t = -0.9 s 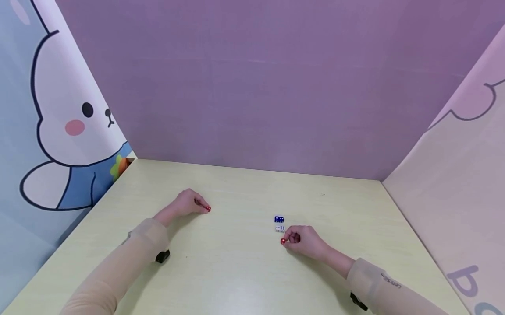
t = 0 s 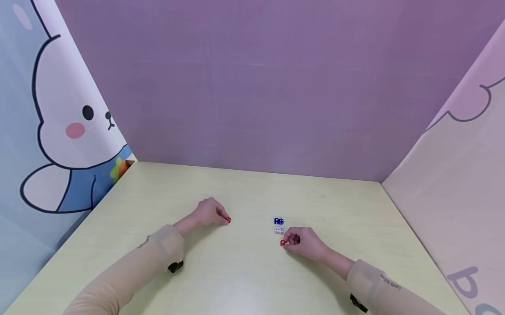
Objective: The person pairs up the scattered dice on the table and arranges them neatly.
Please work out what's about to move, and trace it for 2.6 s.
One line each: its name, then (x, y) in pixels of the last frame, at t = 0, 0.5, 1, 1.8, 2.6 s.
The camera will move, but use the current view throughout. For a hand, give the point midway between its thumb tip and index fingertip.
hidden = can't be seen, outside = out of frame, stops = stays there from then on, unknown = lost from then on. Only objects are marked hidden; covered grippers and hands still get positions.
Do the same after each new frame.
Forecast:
small red die: (229, 220) (241, 228) (256, 236) (276, 241) (279, 241)
left hand: (227, 222) (240, 231) (255, 239) (274, 244) (277, 244)

